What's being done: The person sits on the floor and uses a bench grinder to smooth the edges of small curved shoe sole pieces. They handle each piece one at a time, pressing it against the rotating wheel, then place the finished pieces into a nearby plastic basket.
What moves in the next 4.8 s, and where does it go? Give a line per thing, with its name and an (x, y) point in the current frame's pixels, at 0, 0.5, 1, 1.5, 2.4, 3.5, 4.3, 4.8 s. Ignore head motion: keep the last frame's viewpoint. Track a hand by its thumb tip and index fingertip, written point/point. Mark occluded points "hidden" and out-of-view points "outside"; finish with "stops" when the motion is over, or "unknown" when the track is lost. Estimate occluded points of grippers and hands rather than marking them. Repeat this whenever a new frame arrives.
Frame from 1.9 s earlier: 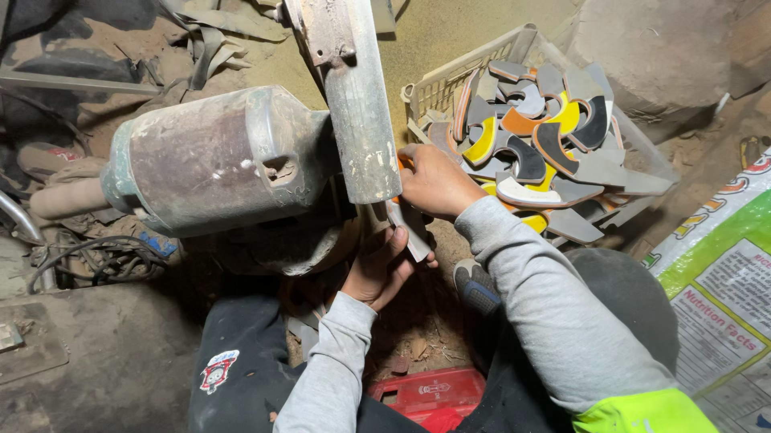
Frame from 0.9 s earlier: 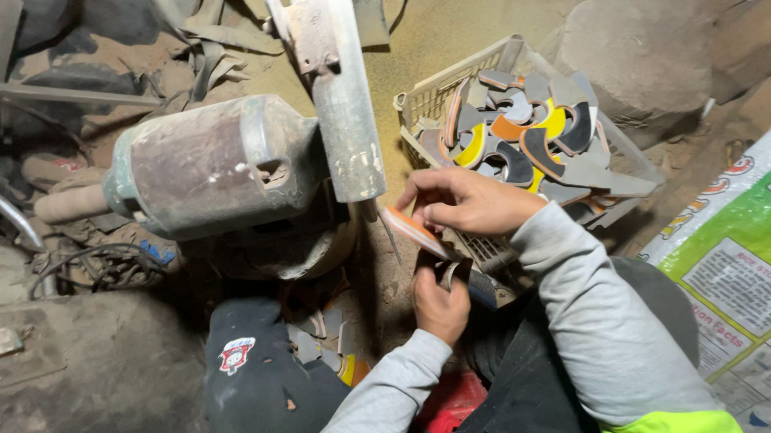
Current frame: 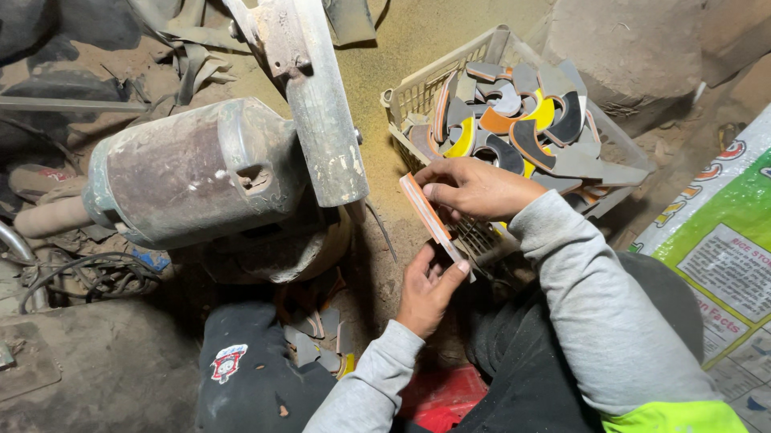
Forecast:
orange and grey curved sole piece: (435, 223) (410, 226) (391, 214) (387, 208) (384, 202) (378, 204) stops
left hand: (464, 267)/(455, 237) (456, 260)/(465, 244) (463, 235)/(468, 218) (464, 230)/(470, 210) (446, 240)/(452, 220) (391, 238)/(404, 220) (390, 228)/(393, 218) (390, 227)/(392, 216)
right hand: (422, 193)/(413, 192) (410, 208)/(419, 192) (404, 222)/(410, 203) (400, 215)/(408, 198) (392, 204)/(404, 191) (388, 173)/(397, 172) (373, 168)/(395, 164) (376, 163)/(395, 163)

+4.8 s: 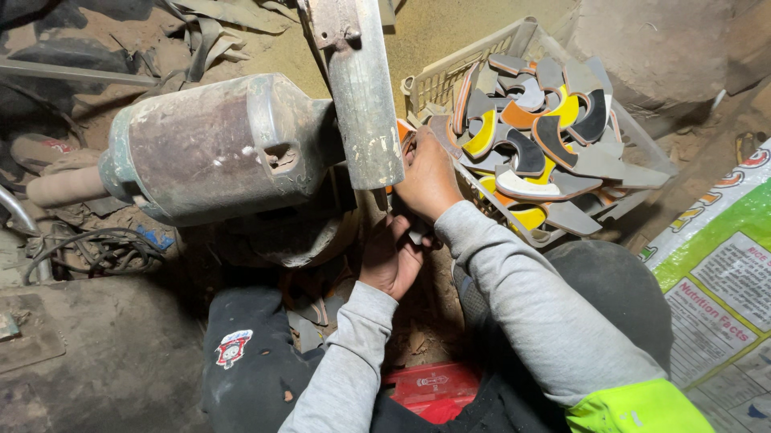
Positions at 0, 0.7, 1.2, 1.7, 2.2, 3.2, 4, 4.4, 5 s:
orange and grey curved sole piece: (393, 192) (397, 193) (396, 183) (403, 200) (434, 218) (398, 192) (400, 193) (437, 218) (407, 206)
left hand: (404, 217)/(406, 206) (430, 232)/(442, 213) (456, 237)/(465, 216) (471, 231)/(484, 218) (453, 244)/(452, 242) (415, 214)/(424, 214) (442, 224)/(451, 220) (472, 256)/(472, 266) (442, 229)/(453, 225)
right hand: (393, 151)/(413, 152) (402, 166)/(415, 165) (403, 184)/(414, 172) (429, 214)/(422, 191) (444, 214)/(436, 192) (392, 148)/(414, 141) (398, 163)/(414, 152) (443, 214)/(430, 201) (404, 181)/(420, 176)

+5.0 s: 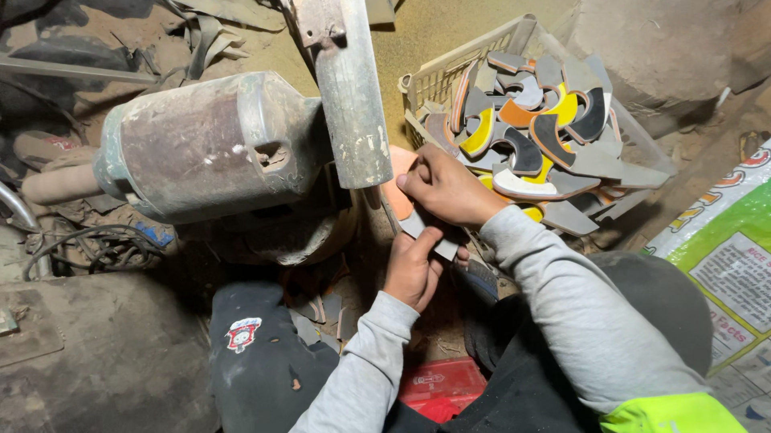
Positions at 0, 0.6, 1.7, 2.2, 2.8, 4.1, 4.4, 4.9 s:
orange and grey curved sole piece: (404, 204) (395, 185) (424, 228) (429, 212) (402, 193) (433, 209) (428, 205) (400, 183)
left hand: (438, 227)/(449, 224) (413, 196)/(421, 198) (486, 252)/(488, 267) (450, 247)/(455, 253) (457, 228)/(464, 211) (468, 250)/(455, 236) (462, 245)/(462, 244) (458, 226)/(462, 219)
right hand: (400, 179)/(417, 175) (392, 145)/(412, 146) (435, 232)/(415, 206) (437, 203)/(430, 184) (398, 178)/(403, 149) (435, 207)/(424, 194) (424, 199)/(411, 193) (399, 174)/(396, 164)

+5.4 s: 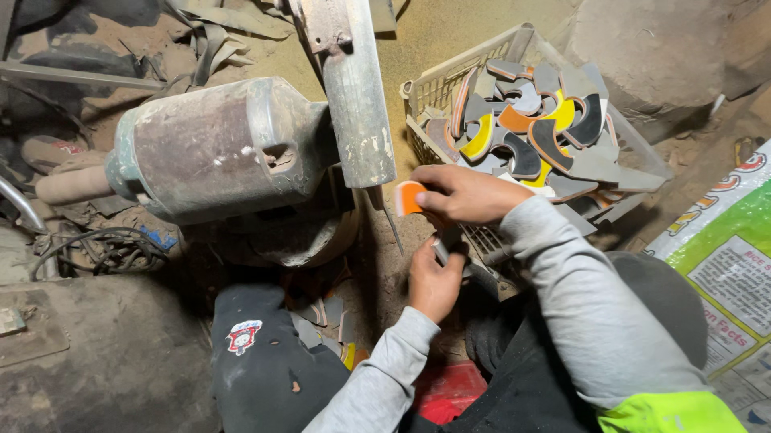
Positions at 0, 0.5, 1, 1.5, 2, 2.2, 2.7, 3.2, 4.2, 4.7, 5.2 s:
orange and grey curved sole piece: (422, 206) (412, 202) (398, 192) (398, 195) (398, 195) (398, 197) (396, 192) stops
left hand: (461, 246)/(457, 240) (414, 231)/(406, 217) (399, 224)/(389, 226) (397, 228)/(386, 224) (399, 229)/(387, 227) (400, 234)/(389, 230) (398, 226)/(391, 225) stops
right hand: (418, 201)/(412, 186) (415, 202)/(421, 178) (400, 191)/(405, 158) (402, 194)/(407, 155) (401, 194)/(407, 154) (401, 196)/(409, 161) (398, 193)/(404, 150) (396, 189)/(402, 152) (399, 192)/(405, 149) (396, 187)/(402, 144) (394, 188)/(401, 150)

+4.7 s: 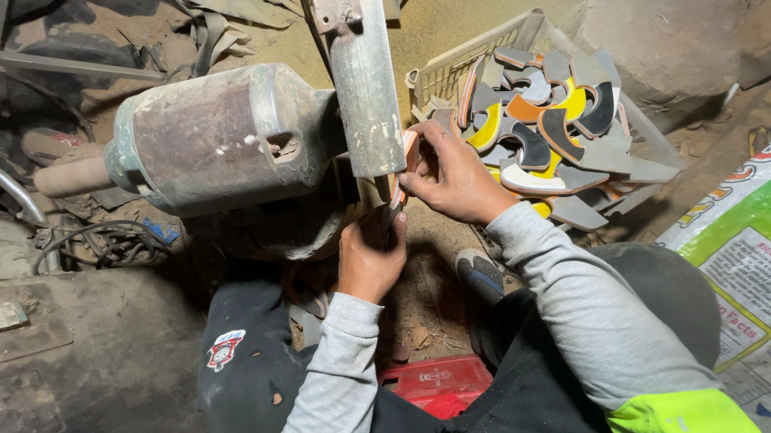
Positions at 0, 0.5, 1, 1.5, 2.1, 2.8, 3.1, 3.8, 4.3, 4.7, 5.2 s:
orange and grey curved sole piece: (400, 180) (399, 183) (396, 196) (395, 220) (402, 184) (401, 183) (398, 194) (387, 213) (401, 197) (401, 182) (400, 183)
left hand: (402, 216)/(392, 214) (399, 218)/(393, 218) (377, 251)/(371, 233) (364, 269)/(365, 250) (398, 226)/(391, 212) (396, 225)/(390, 215) (380, 241)/(380, 225) (357, 251)/(357, 254) (383, 259)/(366, 225) (398, 227)/(387, 216) (400, 222)/(389, 214)
right hand: (402, 179)/(408, 134) (400, 179)/(407, 141) (397, 192)/(408, 154) (395, 224)/(406, 204) (408, 183)/(418, 142) (406, 178)/(417, 140) (402, 184)/(412, 151) (397, 212)/(413, 194) (413, 201)/(416, 166) (408, 179)/(414, 144) (408, 172)/(415, 142)

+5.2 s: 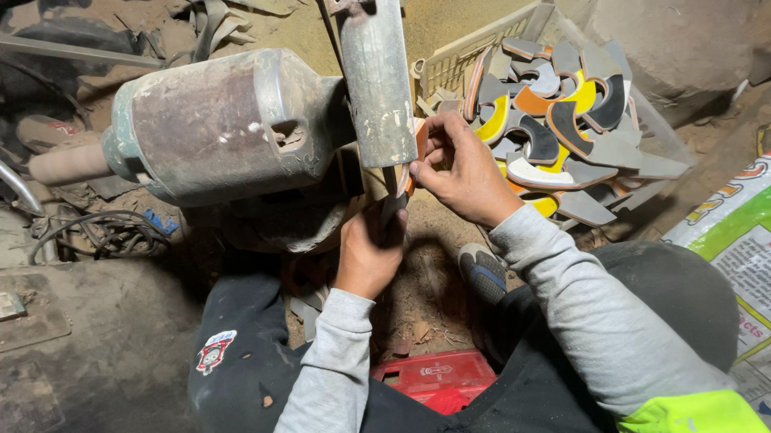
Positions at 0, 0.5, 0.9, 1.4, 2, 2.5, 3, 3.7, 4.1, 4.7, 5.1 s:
orange and grey curved sole piece: (405, 176) (401, 189) (392, 204) (402, 195) (400, 190) (391, 210) (403, 195) (392, 211) (405, 197) (418, 186) (411, 181)
left hand: (404, 216)/(393, 207) (377, 235)/(373, 229) (359, 244)/(357, 252) (375, 251)/(369, 239) (370, 241)/(365, 240) (361, 242)/(357, 248) (377, 245)/(365, 241) (362, 246)/(358, 252) (374, 259)/(363, 240) (394, 216)/(393, 218) (380, 201)/(386, 197)
right hand: (413, 165)/(421, 134) (407, 180)/(416, 151) (401, 202)/(416, 180) (413, 192)/(418, 164) (407, 184)/(418, 155) (402, 205)/(418, 187) (413, 186)/(422, 156) (402, 208)/(419, 187) (423, 205)/(423, 175) (424, 165)/(432, 159) (420, 155)/(437, 152)

